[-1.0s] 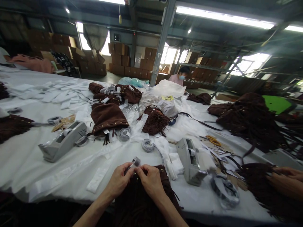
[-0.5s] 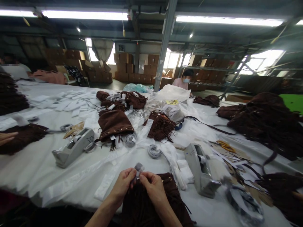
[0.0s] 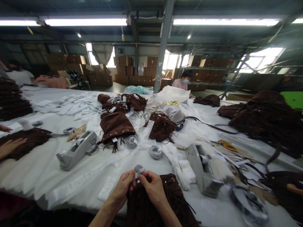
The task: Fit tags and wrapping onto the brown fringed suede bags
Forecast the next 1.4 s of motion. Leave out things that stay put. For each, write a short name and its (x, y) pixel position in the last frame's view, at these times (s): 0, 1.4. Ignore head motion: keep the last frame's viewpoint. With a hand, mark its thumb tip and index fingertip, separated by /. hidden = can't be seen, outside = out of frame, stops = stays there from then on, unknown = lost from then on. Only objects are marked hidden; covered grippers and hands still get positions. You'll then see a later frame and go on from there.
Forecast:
left hand: (136, 170)/(135, 181) (135, 172)/(139, 174)

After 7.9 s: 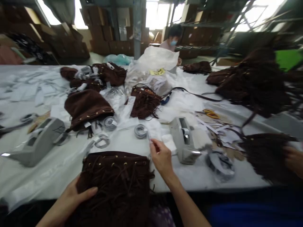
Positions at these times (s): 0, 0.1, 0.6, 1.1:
brown fringed suede bag: hidden (114, 190) (116, 184) (120, 202)
large coiled strap in white wrapping: (141, 131) (141, 131) (139, 131) (126, 167)
right hand: (151, 143)/(148, 139) (148, 137)/(148, 134) (143, 127)/(145, 129) (128, 159)/(126, 155)

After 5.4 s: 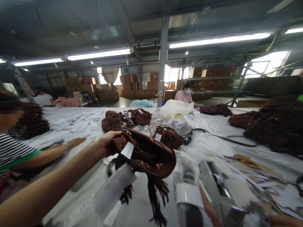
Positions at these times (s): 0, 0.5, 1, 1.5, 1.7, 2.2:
brown fringed suede bag: (144, 161) outside outside (143, 225) (144, 223) (144, 216)
large coiled strap in white wrapping: (188, 192) (181, 194) (172, 197) (164, 187) (159, 183) (155, 183)
small coiled strap in white wrapping: (113, 169) outside (98, 214) (104, 208) (105, 212) (104, 205)

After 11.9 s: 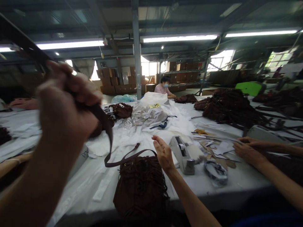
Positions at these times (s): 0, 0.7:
left hand: (85, 76)/(96, 80) (98, 181)/(99, 181)
right hand: (155, 144)/(152, 138) (175, 193)/(186, 206)

